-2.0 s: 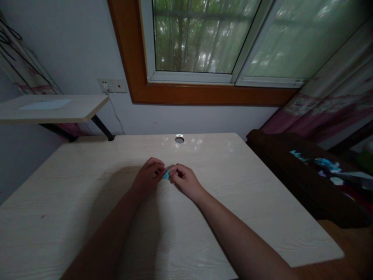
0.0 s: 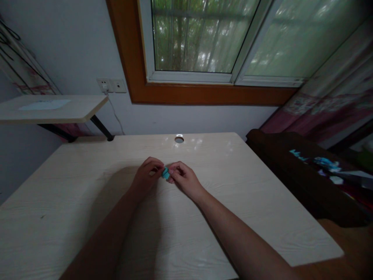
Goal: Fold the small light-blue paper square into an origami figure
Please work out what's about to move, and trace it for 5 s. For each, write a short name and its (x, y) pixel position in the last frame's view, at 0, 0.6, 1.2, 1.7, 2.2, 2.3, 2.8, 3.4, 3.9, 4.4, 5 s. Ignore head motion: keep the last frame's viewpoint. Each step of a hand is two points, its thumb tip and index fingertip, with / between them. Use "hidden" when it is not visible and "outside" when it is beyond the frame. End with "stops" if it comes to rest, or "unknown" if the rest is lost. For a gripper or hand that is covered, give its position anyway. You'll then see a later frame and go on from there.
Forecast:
left hand: (163, 169)/(164, 169) (162, 168)/(163, 168) (159, 165)/(162, 163) (162, 167)/(161, 163) (163, 168)/(161, 164) (163, 168)/(161, 164) (166, 171)/(164, 170) (165, 171)/(164, 164) (168, 175)/(165, 174) (163, 169)/(164, 169) (164, 170)/(165, 170)

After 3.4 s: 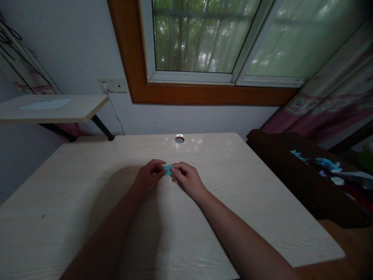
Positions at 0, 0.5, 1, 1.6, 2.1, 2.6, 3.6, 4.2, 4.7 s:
left hand: (166, 171)/(165, 164) (169, 175)/(166, 174) (164, 169)/(164, 169) (164, 170)/(166, 169) (165, 172)/(163, 174) (165, 170)/(164, 172) (166, 174)/(166, 171) (169, 180)/(170, 168) (165, 170)/(165, 171)
right hand: (172, 170)/(171, 170) (174, 168)/(171, 170) (173, 170)/(172, 170) (173, 170)/(172, 171) (168, 177)/(171, 169) (173, 171)/(172, 172) stops

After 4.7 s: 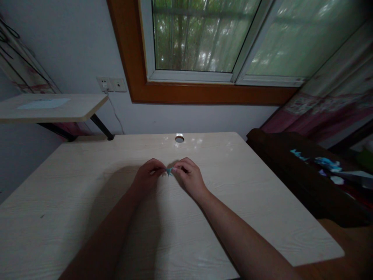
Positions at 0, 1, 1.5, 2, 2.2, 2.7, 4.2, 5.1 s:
left hand: (165, 170)/(165, 171) (165, 170)/(164, 171) (163, 168)/(163, 170) (161, 165)/(161, 167) (163, 168)/(162, 163) (168, 174)/(169, 169) (161, 163)/(162, 160) (165, 168)/(165, 168)

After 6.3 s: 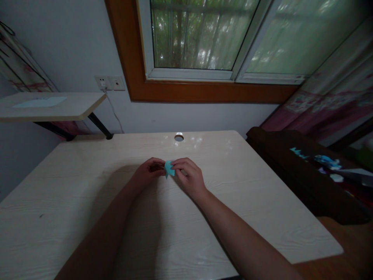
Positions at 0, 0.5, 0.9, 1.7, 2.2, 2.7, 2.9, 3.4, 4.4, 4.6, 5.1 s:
left hand: (166, 173)/(164, 164) (164, 169)/(162, 167) (164, 169)/(164, 169) (167, 173)/(165, 168) (165, 169)/(164, 169) (164, 167)/(163, 167) (164, 167)/(163, 167) (162, 165)/(162, 161) (165, 169)/(166, 166) (167, 172)/(165, 166) (167, 171)/(163, 162)

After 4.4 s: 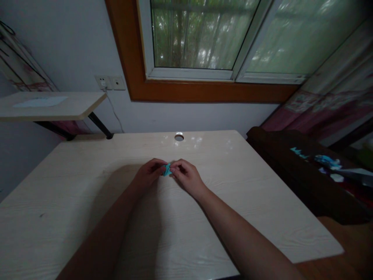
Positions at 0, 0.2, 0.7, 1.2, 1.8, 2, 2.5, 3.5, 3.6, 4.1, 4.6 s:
left hand: (165, 169)/(166, 166) (168, 172)/(165, 166) (168, 171)/(164, 162) (168, 173)/(166, 172) (166, 169)/(166, 175) (166, 169)/(166, 175) (167, 174)/(166, 177) (164, 172)/(166, 174) stops
right hand: (172, 170)/(171, 169) (172, 170)/(171, 168) (171, 170)/(171, 168) (172, 169)/(173, 168) (170, 171)/(172, 170) (171, 170)/(172, 169) (172, 168)/(173, 166) (174, 166)/(174, 161) (173, 167)/(173, 162) (172, 168)/(173, 162) (174, 168)/(175, 160)

